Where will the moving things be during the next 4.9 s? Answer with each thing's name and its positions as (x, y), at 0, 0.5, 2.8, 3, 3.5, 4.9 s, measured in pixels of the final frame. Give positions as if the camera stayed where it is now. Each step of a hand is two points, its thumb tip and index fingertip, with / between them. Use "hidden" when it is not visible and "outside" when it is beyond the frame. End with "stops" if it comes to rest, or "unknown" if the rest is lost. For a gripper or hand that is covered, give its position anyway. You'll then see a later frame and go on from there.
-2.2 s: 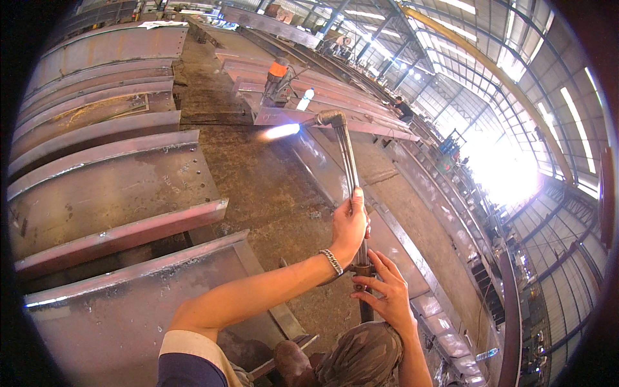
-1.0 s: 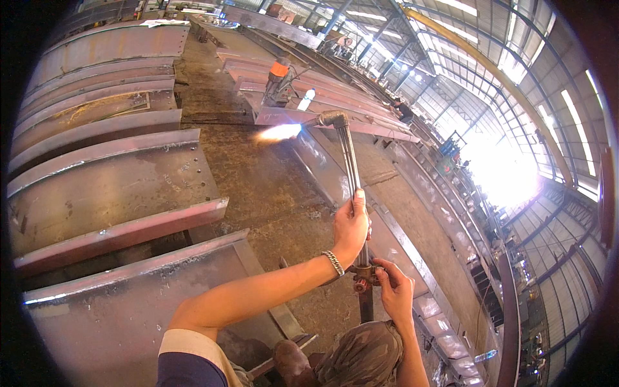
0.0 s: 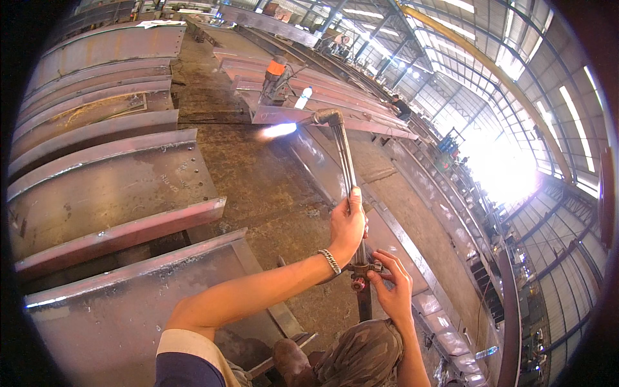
gas cutting torch: (353, 193) (353, 193) (352, 199) (353, 195) (353, 195) (331, 247)
right hand: (372, 271)/(376, 253) (376, 270)/(376, 259) (355, 300)/(350, 284) (355, 297)/(350, 281) (355, 300)/(371, 259) (327, 287)/(331, 295)

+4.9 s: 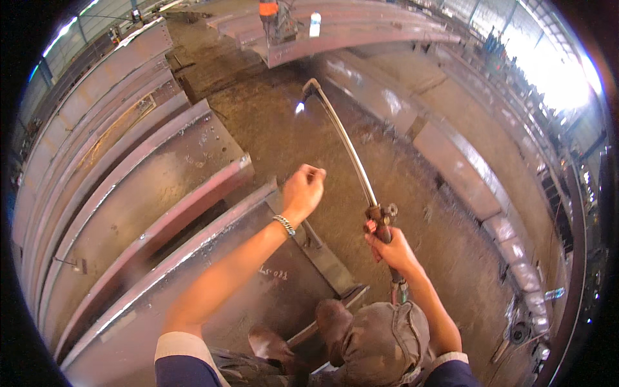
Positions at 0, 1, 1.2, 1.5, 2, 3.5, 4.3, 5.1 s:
gas cutting torch: (366, 184) (351, 216) (352, 217) (348, 221) (355, 232) (321, 233) (349, 220) (329, 226)
left hand: (318, 167)/(316, 173) (284, 188)/(290, 203) stops
right hand: (366, 236)/(373, 245) (362, 254)/(363, 251) (361, 254)/(364, 251) (361, 257)/(363, 253) (368, 267)/(371, 262) (333, 262)/(337, 259) (356, 252)/(361, 254) (342, 257)/(346, 259)

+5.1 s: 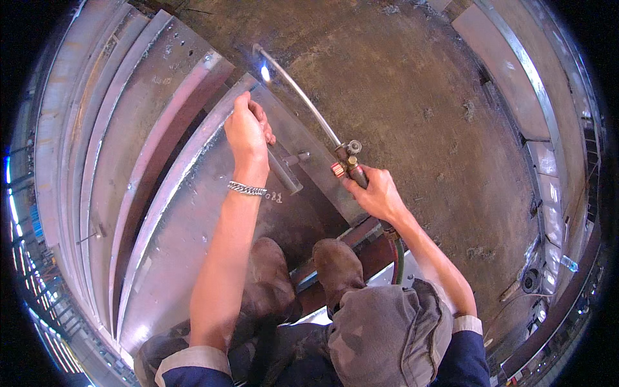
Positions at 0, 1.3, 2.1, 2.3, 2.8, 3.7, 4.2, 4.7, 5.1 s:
gas cutting torch: (329, 133) (318, 141) (318, 141) (318, 141) (318, 141) (317, 141) (317, 141) (319, 147) (317, 141)

